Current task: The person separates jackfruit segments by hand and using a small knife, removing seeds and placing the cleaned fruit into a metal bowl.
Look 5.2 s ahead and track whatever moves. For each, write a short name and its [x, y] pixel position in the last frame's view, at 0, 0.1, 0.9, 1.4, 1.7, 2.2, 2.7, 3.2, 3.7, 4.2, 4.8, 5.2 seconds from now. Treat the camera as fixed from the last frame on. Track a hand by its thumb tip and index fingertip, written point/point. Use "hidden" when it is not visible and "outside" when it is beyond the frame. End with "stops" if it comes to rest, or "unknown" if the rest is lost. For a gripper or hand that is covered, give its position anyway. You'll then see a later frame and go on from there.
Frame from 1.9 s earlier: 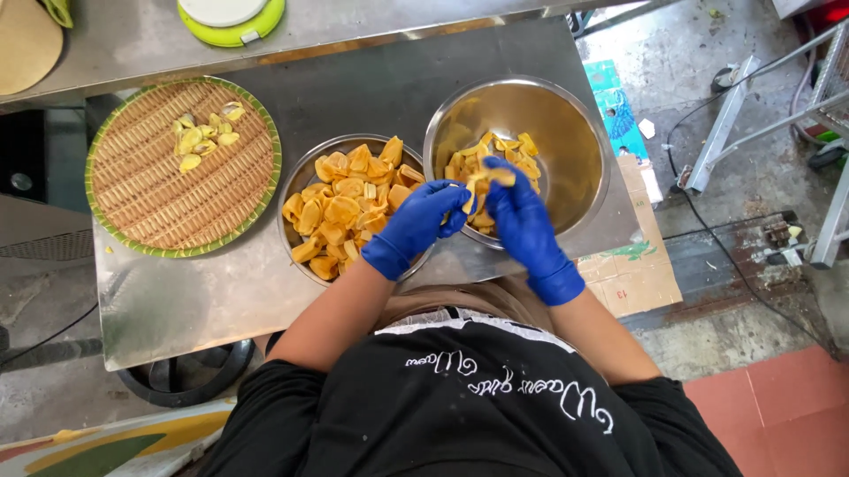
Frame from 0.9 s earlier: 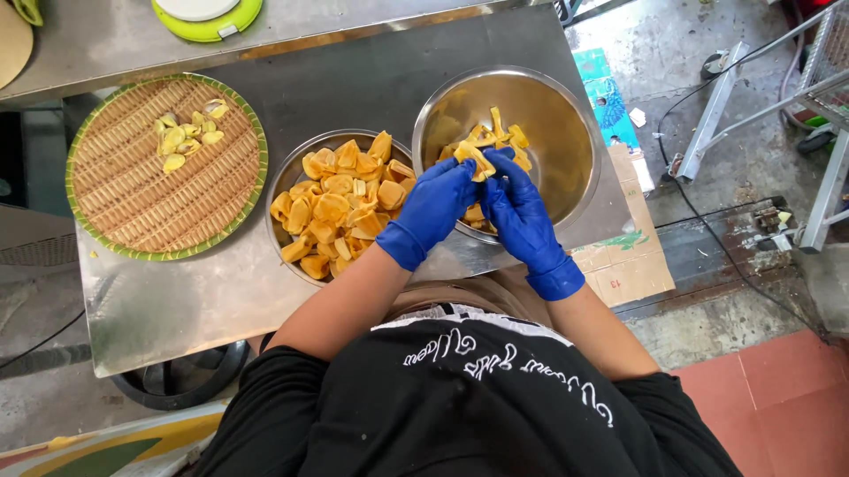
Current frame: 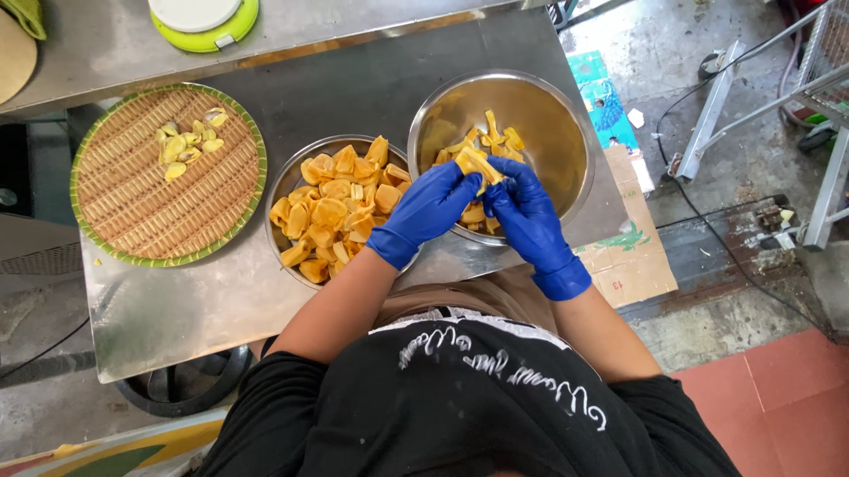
small red-handled knife: hidden hidden [540, 160] [535, 196] [505, 205] [475, 171] [493, 191] [522, 177] [479, 175] [517, 174] [481, 173] [513, 166]
yellow jackfruit segment: hidden hidden hidden [317, 168] [341, 148] [435, 169] [396, 181] [460, 185] [474, 188] [455, 173] [492, 180] [470, 179]
left hand: [476, 177]/[479, 172] [477, 180]/[484, 181] [363, 152]/[348, 145] [323, 179]/[321, 154] [334, 152]/[337, 130] [411, 162]/[423, 140] [376, 154]/[384, 153] [465, 193]/[460, 182] [472, 191]/[469, 182] [462, 179]/[456, 170] [476, 193]/[475, 180] [483, 187]/[470, 170]
right hand: [490, 191]/[490, 163] [493, 190]/[492, 164] [530, 175]/[538, 149] [515, 202]/[526, 168] [482, 211]/[487, 180] [453, 185]/[450, 158] [474, 193]/[474, 184] [495, 187]/[499, 159] [494, 194]/[478, 178] [508, 176]/[505, 159] [487, 187]/[484, 175] [517, 167]/[507, 166]

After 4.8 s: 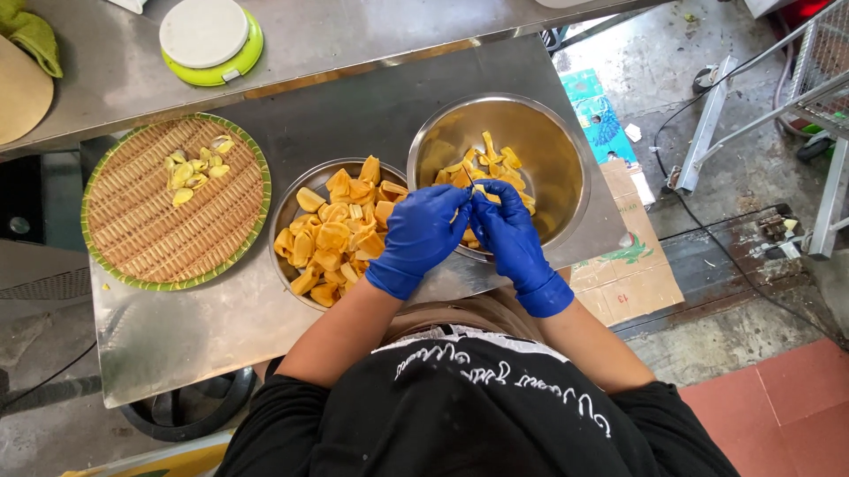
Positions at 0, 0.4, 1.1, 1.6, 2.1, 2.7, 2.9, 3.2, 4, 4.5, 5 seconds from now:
small red-handled knife: [472, 187] [504, 180] [502, 191] hidden hidden [464, 177] hidden hidden hidden hidden hidden
yellow jackfruit segment: [483, 193] [461, 193] [467, 183] [450, 195] [440, 185] [451, 190] [447, 192] [447, 186] [453, 179] [458, 186] [468, 184]
left hand: [467, 207]/[466, 195] [474, 200]/[461, 185] [457, 197]/[452, 159] [450, 203]/[447, 183] [441, 196]/[443, 170] [450, 198]/[449, 177] [447, 198]/[449, 173] [446, 194]/[444, 172] [444, 190]/[442, 172] [451, 196]/[446, 185] [461, 196]/[456, 182]
right hand: [478, 201]/[476, 189] [508, 180]/[499, 180] [475, 195]/[474, 185] [470, 208]/[463, 179] [496, 178]/[497, 160] [470, 187]/[465, 174] [493, 173]/[492, 156] [465, 205]/[460, 173] [470, 201]/[466, 170] [464, 197]/[457, 177] [478, 198]/[477, 176]

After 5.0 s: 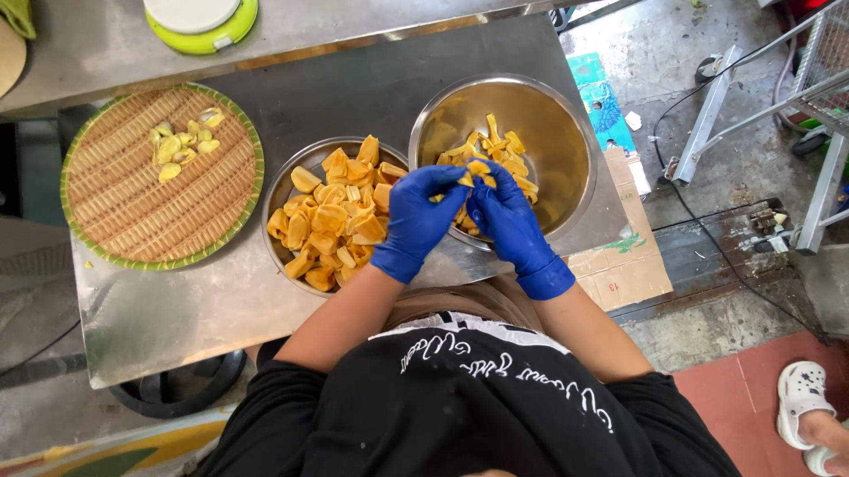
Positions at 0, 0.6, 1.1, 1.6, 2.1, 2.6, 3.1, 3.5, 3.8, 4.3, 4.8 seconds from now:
small red-handled knife: hidden [537, 175] [483, 188] [422, 204] [476, 196] [524, 189] [497, 180] [469, 170] [450, 164] [453, 157] [456, 160]
yellow jackfruit segment: hidden hidden [322, 197] [386, 182] [463, 161] hidden hidden hidden hidden hidden hidden
yellow jackfruit segment: hidden hidden hidden hidden hidden hidden [330, 181] [433, 170] [458, 171] [460, 169] [442, 167]
left hand: [466, 186]/[462, 171] [360, 203]/[358, 180] [327, 204]/[318, 190] [379, 187]/[386, 179] [449, 176]/[455, 161] [408, 181]/[401, 158] [341, 190]/[341, 164] [427, 183]/[423, 154] [449, 184]/[445, 158] [450, 184]/[450, 156] [442, 177]/[443, 144]
right hand: [483, 188]/[482, 166] [541, 173]/[534, 159] [481, 202]/[477, 170] [445, 219]/[436, 183] [483, 184]/[483, 156] [534, 168]/[526, 156] [498, 191]/[488, 167] [453, 202]/[446, 159] [463, 191]/[462, 155] [465, 188]/[466, 154] [487, 181]/[485, 152]

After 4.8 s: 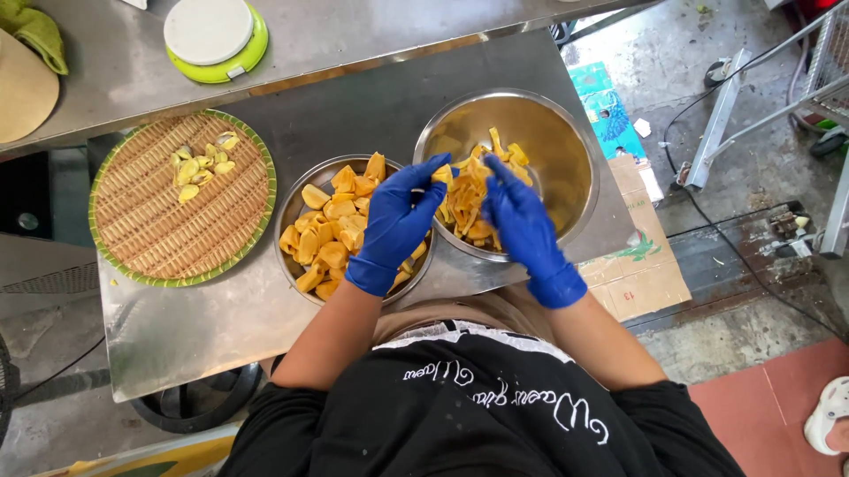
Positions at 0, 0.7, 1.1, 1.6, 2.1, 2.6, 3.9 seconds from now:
small red-handled knife: [456, 168] [460, 172] [457, 169] [457, 175] [530, 184] [502, 182] [503, 198]
yellow jackfruit segment: [443, 175] [456, 184] [463, 181] [462, 180] hidden hidden hidden
yellow jackfruit segment: hidden hidden hidden hidden hidden [350, 226] [445, 180]
left hand: [443, 184]/[444, 152] [455, 196]/[419, 140] [453, 199]/[428, 149] [455, 191]/[454, 176] [447, 199]/[440, 187] [348, 238]/[347, 226] [452, 189]/[452, 179]
right hand: [488, 187]/[486, 159] [469, 187]/[456, 171] [467, 189]/[461, 171] [466, 195]/[459, 169] [540, 182]/[541, 163] [504, 199]/[505, 170] [512, 177]/[497, 178]

